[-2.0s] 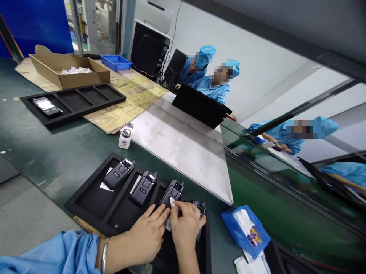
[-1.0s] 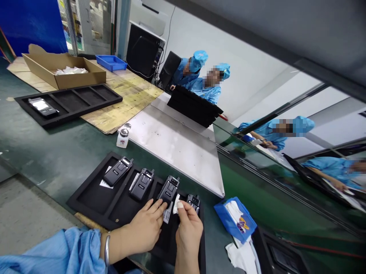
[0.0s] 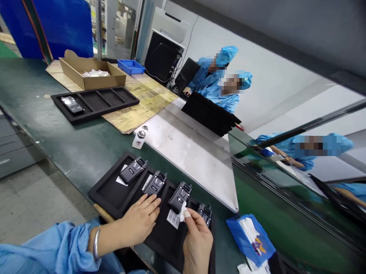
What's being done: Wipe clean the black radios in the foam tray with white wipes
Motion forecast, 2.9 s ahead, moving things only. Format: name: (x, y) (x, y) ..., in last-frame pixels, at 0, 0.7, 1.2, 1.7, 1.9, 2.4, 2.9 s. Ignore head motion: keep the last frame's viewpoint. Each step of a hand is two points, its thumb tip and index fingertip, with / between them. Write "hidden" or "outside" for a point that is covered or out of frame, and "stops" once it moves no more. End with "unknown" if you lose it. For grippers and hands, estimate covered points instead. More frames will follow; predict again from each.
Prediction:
small crumpled white wipe: (183, 212) (155, 191) (150, 182) (162, 192) (150, 183) (129, 175) (132, 168)
left hand: (157, 223)/(161, 210) (148, 219)/(152, 206) (148, 219)/(152, 207) (148, 218)/(151, 207) (135, 206)/(141, 198) (126, 199)/(130, 186) (125, 198)/(129, 186)
right hand: (184, 211)/(185, 209) (155, 190)/(154, 191) (153, 186)/(152, 188) (163, 193)/(163, 193) (152, 185)/(151, 184) (132, 174)/(129, 173) (133, 173)/(130, 172)

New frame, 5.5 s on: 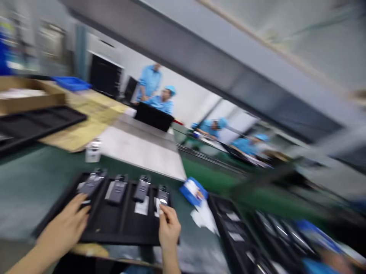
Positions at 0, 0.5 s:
small crumpled white wipe: (158, 205) (189, 212)
right hand: (161, 210)/(158, 206) (193, 214)/(191, 208)

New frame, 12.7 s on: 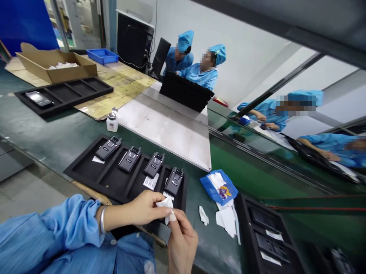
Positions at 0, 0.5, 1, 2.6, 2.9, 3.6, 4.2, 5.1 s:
white cloth wipe: (167, 208) (161, 209) (154, 203) (132, 188) (123, 168) (112, 141) (121, 139) (140, 146)
left hand: (173, 212)/(168, 213) (158, 198)/(152, 206) (153, 207)/(157, 198) (132, 182)/(134, 179) (115, 177)/(124, 169) (104, 172)/(111, 159) (105, 172)/(111, 161) (117, 185)/(126, 170)
right hand: (172, 214)/(171, 212) (178, 211)/(175, 208) (161, 206)/(159, 204) unknown

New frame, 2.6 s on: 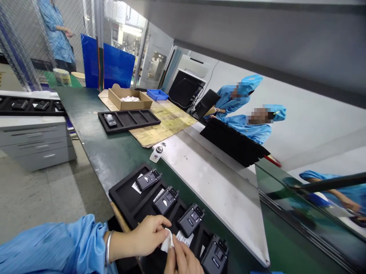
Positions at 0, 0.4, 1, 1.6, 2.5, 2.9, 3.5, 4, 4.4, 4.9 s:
white cloth wipe: (168, 241) (161, 207) (155, 171) (164, 172) (183, 188) (178, 191) (177, 191) (207, 208) (203, 210) (201, 207)
left hand: (171, 233)/(171, 228) (155, 217)/(164, 210) (141, 202)/(150, 191) (142, 202)/(149, 192) (152, 227)/(165, 212) (152, 226)/(166, 213) (152, 223)/(167, 212) (172, 254)/(188, 240) (175, 255)/(190, 237) (174, 249)/(191, 237)

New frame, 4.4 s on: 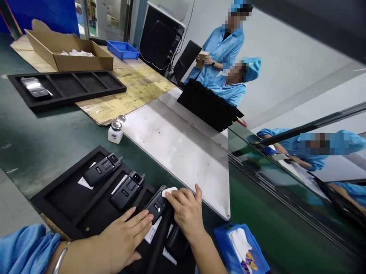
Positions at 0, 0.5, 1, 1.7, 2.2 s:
white cloth wipe: (169, 192) (166, 190) (199, 215) (197, 228) (183, 240)
left hand: (137, 247)/(153, 225) (135, 243)/(154, 225) outside/(184, 259) outside/(186, 260) outside/(180, 266)
right hand: (175, 198)/(166, 194) (173, 193)/(164, 190) (210, 222)/(198, 217) (209, 235)/(195, 227) (190, 256)/(181, 242)

